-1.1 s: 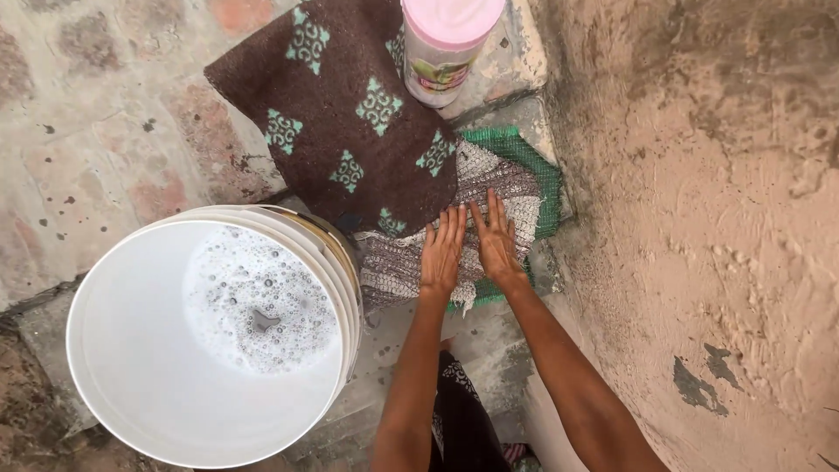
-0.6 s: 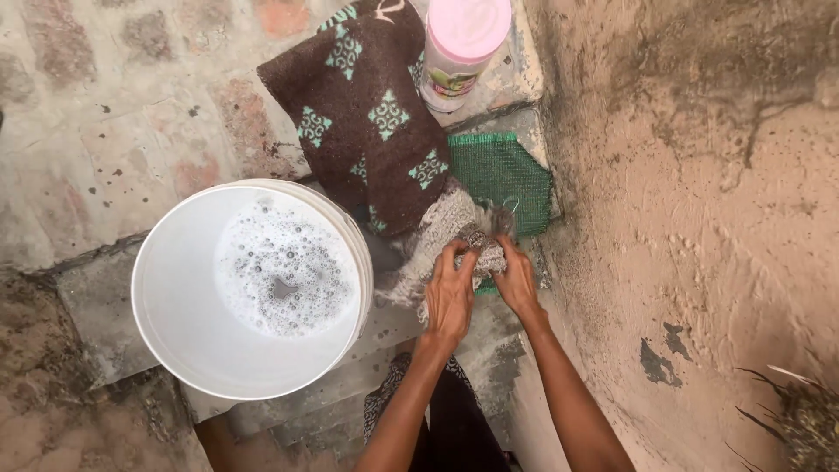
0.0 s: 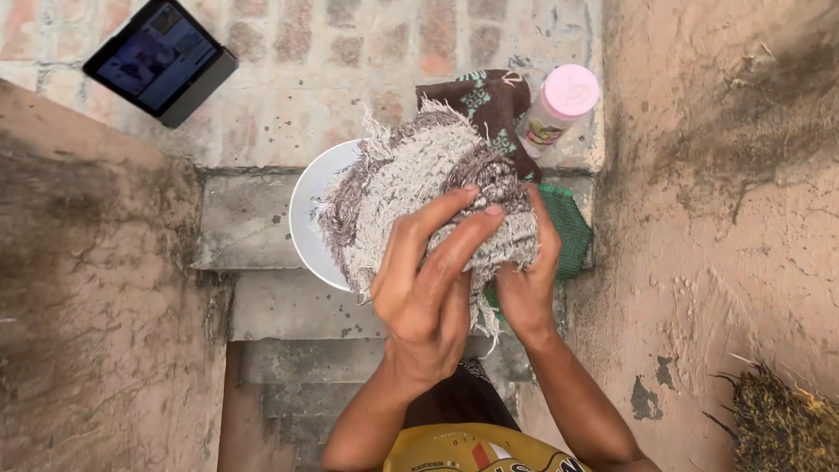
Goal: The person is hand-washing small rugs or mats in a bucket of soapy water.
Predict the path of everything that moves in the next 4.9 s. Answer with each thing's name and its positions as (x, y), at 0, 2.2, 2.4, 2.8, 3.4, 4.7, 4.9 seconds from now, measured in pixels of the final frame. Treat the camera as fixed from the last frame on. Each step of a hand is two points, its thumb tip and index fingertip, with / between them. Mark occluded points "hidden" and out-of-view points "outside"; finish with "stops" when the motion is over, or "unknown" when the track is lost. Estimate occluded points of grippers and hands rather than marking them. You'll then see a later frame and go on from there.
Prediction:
brown and white woven rag mat: (426, 203) (432, 280) (423, 266) (409, 246) (427, 269) (416, 263) (414, 247)
left hand: (456, 251)/(485, 207) (411, 258)/(401, 234) (408, 248)/(405, 245) (407, 269)/(408, 235) (402, 265)/(399, 264) (383, 267)/(373, 247) (390, 253)/(383, 223)
right hand: (505, 248)/(523, 186) (448, 260)/(440, 232) (435, 258)/(435, 229) (437, 258)/(436, 234) (454, 285)/(446, 256) (440, 253)/(445, 237) (434, 255)/(437, 229)

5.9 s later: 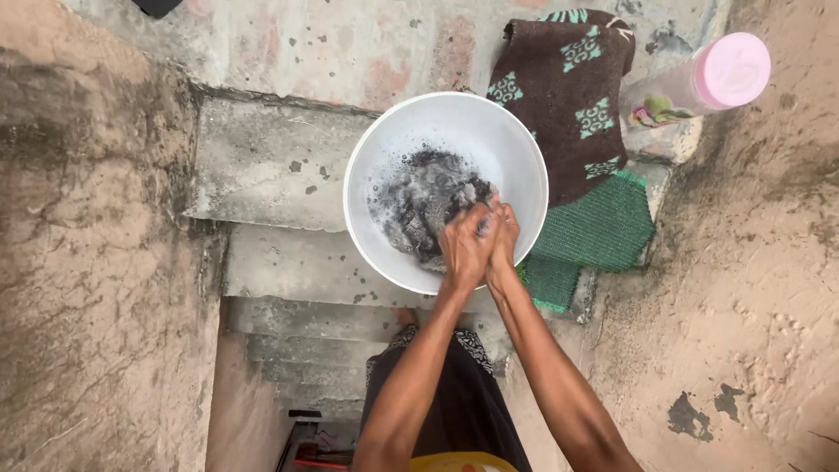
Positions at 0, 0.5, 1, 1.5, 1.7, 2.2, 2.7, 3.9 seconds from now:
brown and white woven rag mat: (439, 212) (449, 220) (452, 213) (448, 220) (453, 211) (449, 228) (434, 216) (446, 233)
left hand: (493, 209)/(486, 202) (489, 203)/(486, 212) (440, 203)/(431, 172) (439, 218)/(430, 192) (457, 202)/(441, 179) (432, 202)/(434, 195) (470, 186)/(458, 185) (495, 210)/(481, 203)
right hand: (496, 204)/(490, 213) (499, 205)/(497, 220) (465, 217)/(482, 186) (474, 191)/(477, 183) (477, 166)/(482, 164) (465, 217)/(482, 203) (477, 201)/(466, 207) (501, 207)/(487, 213)

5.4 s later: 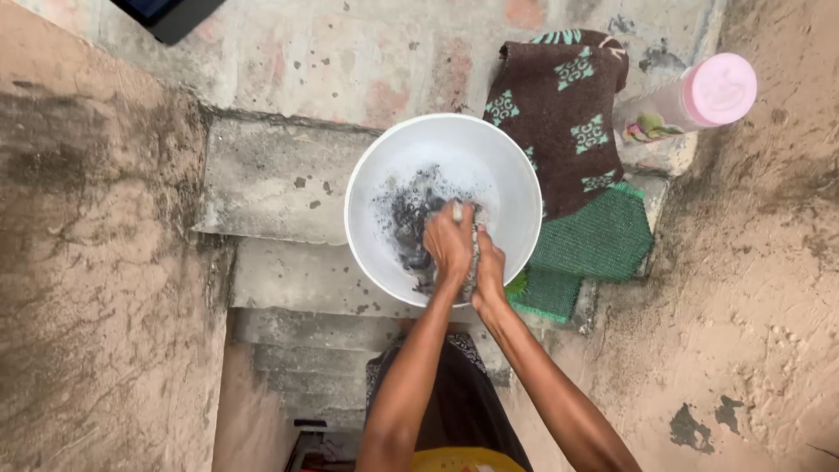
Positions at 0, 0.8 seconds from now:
brown and white woven rag mat: (439, 239) (437, 207)
left hand: (467, 202)/(457, 207) (411, 231)/(420, 197)
right hand: (484, 221)/(472, 223) (457, 247)/(455, 235)

